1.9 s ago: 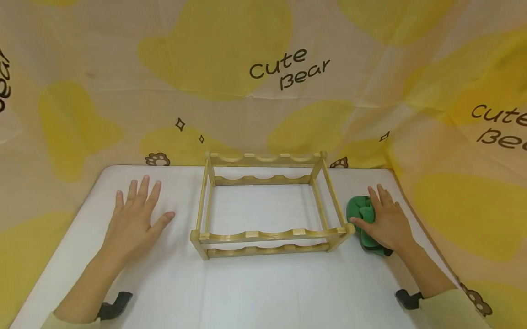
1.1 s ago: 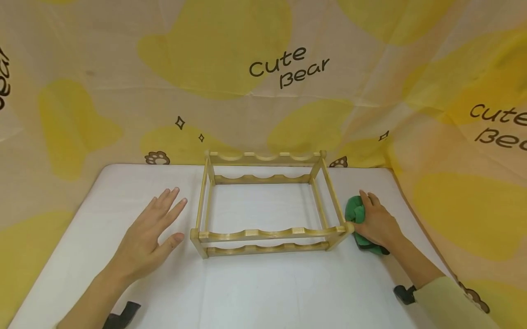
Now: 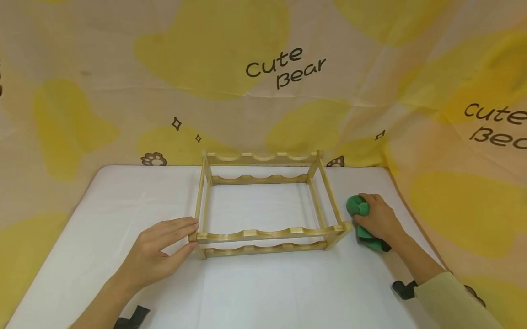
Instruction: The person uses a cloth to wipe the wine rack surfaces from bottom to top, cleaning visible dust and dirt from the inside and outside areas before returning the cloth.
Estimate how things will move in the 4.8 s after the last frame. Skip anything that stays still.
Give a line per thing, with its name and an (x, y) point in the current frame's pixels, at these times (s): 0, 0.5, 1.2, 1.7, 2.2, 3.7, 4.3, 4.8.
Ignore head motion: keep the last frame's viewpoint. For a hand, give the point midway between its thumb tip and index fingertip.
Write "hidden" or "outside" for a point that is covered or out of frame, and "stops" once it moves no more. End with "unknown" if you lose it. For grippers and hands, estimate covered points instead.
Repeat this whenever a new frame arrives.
green cloth: (365, 222) (383, 218) (386, 221) (379, 231) (363, 251) (315, 267) (284, 267) (265, 267)
right hand: (356, 206) (374, 201) (379, 207) (370, 220) (354, 247) (300, 268) (271, 267) (249, 267)

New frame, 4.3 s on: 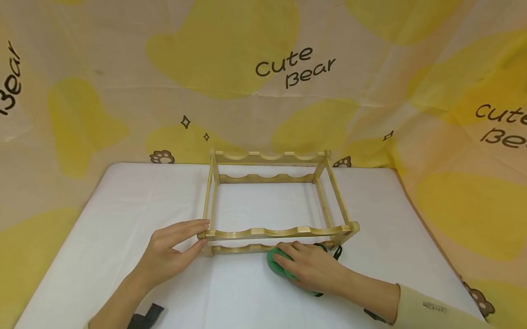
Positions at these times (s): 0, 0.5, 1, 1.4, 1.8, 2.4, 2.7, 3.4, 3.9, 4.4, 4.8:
green cloth: (291, 266) (272, 266) (248, 268) (254, 269) (278, 269) (310, 268) (327, 268) (345, 264) (357, 254) (342, 253) (324, 251)
right hand: (277, 266) (256, 265) (232, 264) (241, 266) (264, 265) (297, 265) (314, 265) (334, 261) (349, 254) (332, 253) (312, 256)

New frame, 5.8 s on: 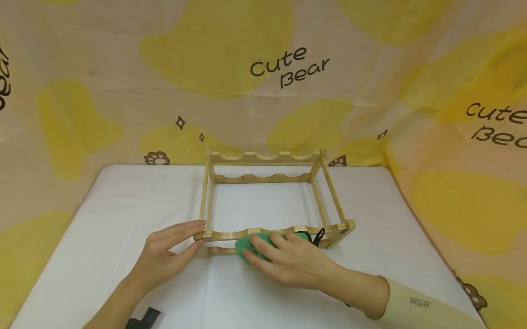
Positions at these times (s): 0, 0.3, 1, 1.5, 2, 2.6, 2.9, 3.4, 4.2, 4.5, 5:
green cloth: (263, 249) (247, 250) (279, 250) (312, 249) (333, 241) (303, 180) (275, 162) (247, 170) (242, 186) (245, 186) (255, 185)
right hand: (250, 254) (232, 255) (263, 254) (299, 252) (321, 244) (297, 185) (268, 169) (237, 179) (230, 191) (231, 189) (244, 188)

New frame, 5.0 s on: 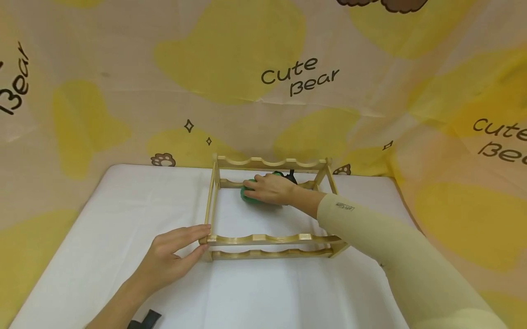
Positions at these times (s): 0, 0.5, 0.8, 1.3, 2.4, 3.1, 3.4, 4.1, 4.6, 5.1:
green cloth: (260, 190) (268, 189) (261, 190) (250, 191) (262, 189) (265, 170) (282, 170) (265, 170) (257, 170) (285, 169)
right hand: (249, 193) (257, 192) (251, 193) (240, 194) (248, 187) (251, 173) (267, 172) (251, 172) (243, 171) (271, 170)

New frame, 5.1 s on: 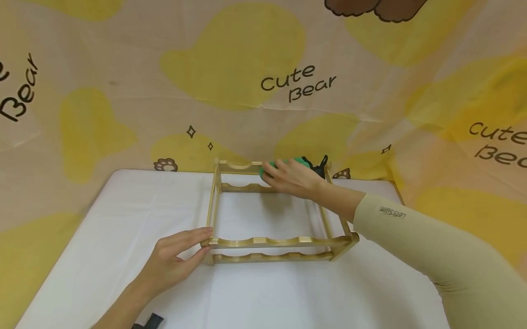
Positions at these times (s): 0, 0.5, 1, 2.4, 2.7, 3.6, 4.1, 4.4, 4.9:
wooden wine rack: (275, 213) (276, 213) (277, 214) (275, 214) (278, 221) (274, 221) (275, 221) (277, 225) (282, 224)
green cloth: (284, 173) (294, 174) (307, 173) (371, 181) (380, 188) (384, 203) (387, 214) stops
left hand: (206, 244) (207, 245) (208, 245) (202, 241) (199, 242) (196, 214) (197, 207) (199, 202) (207, 191)
right hand: (271, 173) (283, 174) (295, 176) (362, 176) (370, 182) (375, 194) (377, 204) stops

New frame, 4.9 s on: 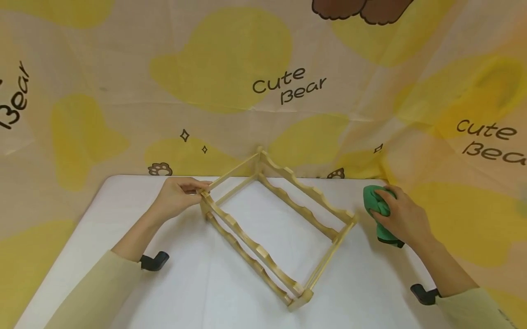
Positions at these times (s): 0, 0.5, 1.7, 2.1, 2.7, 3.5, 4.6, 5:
wooden wine rack: (277, 225) (278, 226) (276, 222) (276, 222) (276, 222) (269, 217) (266, 213) (265, 212)
green cloth: (382, 212) (382, 212) (381, 215) (382, 217) (381, 218) (382, 216) (373, 218) (362, 229)
left hand: (201, 193) (208, 178) (236, 221) (255, 267) (258, 293) (235, 284) (221, 266) (220, 263)
right hand: (373, 203) (372, 204) (372, 205) (372, 207) (372, 208) (373, 207) (363, 213) (353, 227)

